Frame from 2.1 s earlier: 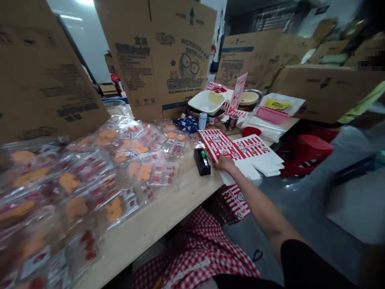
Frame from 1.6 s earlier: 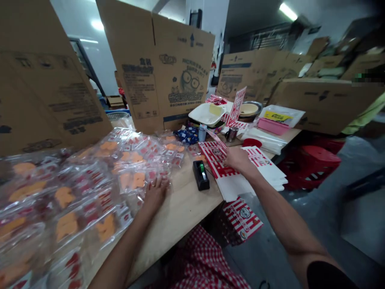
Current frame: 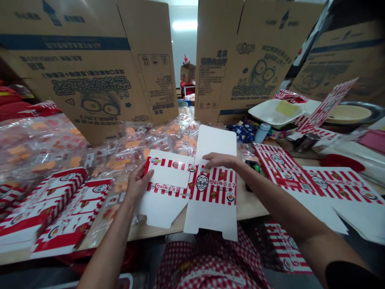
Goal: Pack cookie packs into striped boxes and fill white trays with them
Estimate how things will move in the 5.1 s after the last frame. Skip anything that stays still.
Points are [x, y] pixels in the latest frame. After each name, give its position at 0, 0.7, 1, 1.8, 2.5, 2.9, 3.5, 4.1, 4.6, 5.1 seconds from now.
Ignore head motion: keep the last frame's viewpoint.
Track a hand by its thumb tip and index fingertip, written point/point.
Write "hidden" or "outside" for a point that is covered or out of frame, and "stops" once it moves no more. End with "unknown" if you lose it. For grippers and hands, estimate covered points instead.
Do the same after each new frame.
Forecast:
red-and-white striped cardboard box: [192, 185] [194, 159] [189, 168] [216, 169] [189, 155] [189, 157] [191, 203] [179, 189] [165, 187] [182, 188]
left hand: [157, 171]/[152, 159] [156, 164]/[166, 151] [140, 165]/[159, 166] [123, 154]/[85, 144] [154, 151]/[154, 158] unknown
right hand: [206, 168]/[203, 168] [223, 128]/[216, 124] [219, 143]/[216, 142] [232, 149]/[240, 159] [240, 114]/[240, 107] [210, 181]/[190, 144] [198, 232]/[184, 191] [214, 220]/[196, 194] [213, 212]/[205, 212] [211, 163]/[209, 146]

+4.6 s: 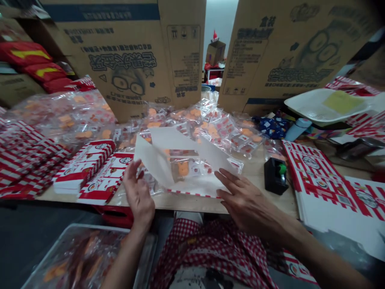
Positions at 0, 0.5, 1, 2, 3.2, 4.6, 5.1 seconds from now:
red-and-white striped cardboard box: [188, 167] [202, 171] [201, 171] [208, 195] [206, 205] [214, 209] [207, 206]
right hand: [228, 200]/[220, 199] [235, 152]/[233, 134] [219, 159]/[230, 137] [228, 186]/[241, 158] [238, 203]/[249, 168] [230, 174]/[210, 163] [234, 177]/[214, 161]

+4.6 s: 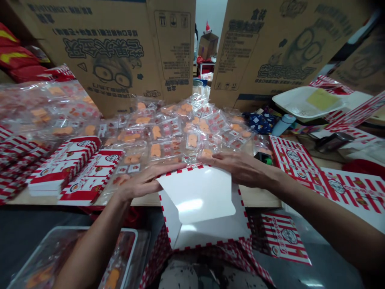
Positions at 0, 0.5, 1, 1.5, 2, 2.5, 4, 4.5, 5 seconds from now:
red-and-white striped cardboard box: [203, 205] [196, 201] [198, 201] [192, 202] [193, 199] [195, 193] [199, 200] [202, 195] [231, 168]
left hand: [165, 183]/[183, 165] [196, 190]/[190, 171] [191, 175]/[188, 170] [182, 176]/[185, 168] [183, 184]/[188, 179] [179, 188]/[185, 185] [183, 195]/[191, 179] unknown
right hand: [219, 169]/[200, 159] [223, 172]/[204, 157] [207, 173]/[200, 170] [205, 174]/[202, 173] [210, 207]/[208, 210] [228, 190]/[217, 173] [214, 208]/[205, 210] [297, 194]/[286, 148] [293, 111]/[263, 108]

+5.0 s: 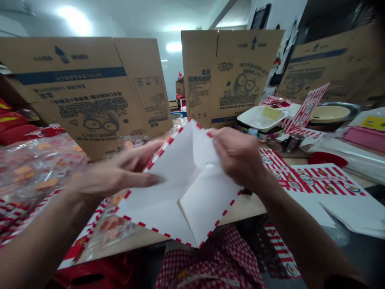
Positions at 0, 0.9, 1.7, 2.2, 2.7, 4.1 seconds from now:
red-and-white striped cardboard box: [185, 183] [178, 164] [166, 158] [169, 174] [176, 173] [191, 184]
left hand: [160, 188]/[176, 152] [169, 167]/[158, 147] [159, 162]/[149, 148] [152, 188]/[155, 174] [163, 191]/[166, 172] [201, 227]/[207, 200]
right hand: [212, 140]/[201, 140] [210, 164]/[211, 142] [191, 182]/[181, 165] [175, 192]/[174, 170] [182, 184]/[177, 171] [216, 180]/[217, 178]

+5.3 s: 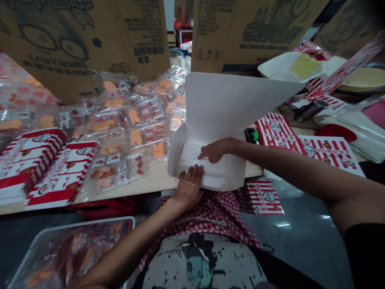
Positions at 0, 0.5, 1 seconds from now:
left hand: [200, 190]/[202, 169] [193, 181]/[192, 161] [191, 181]/[190, 164]

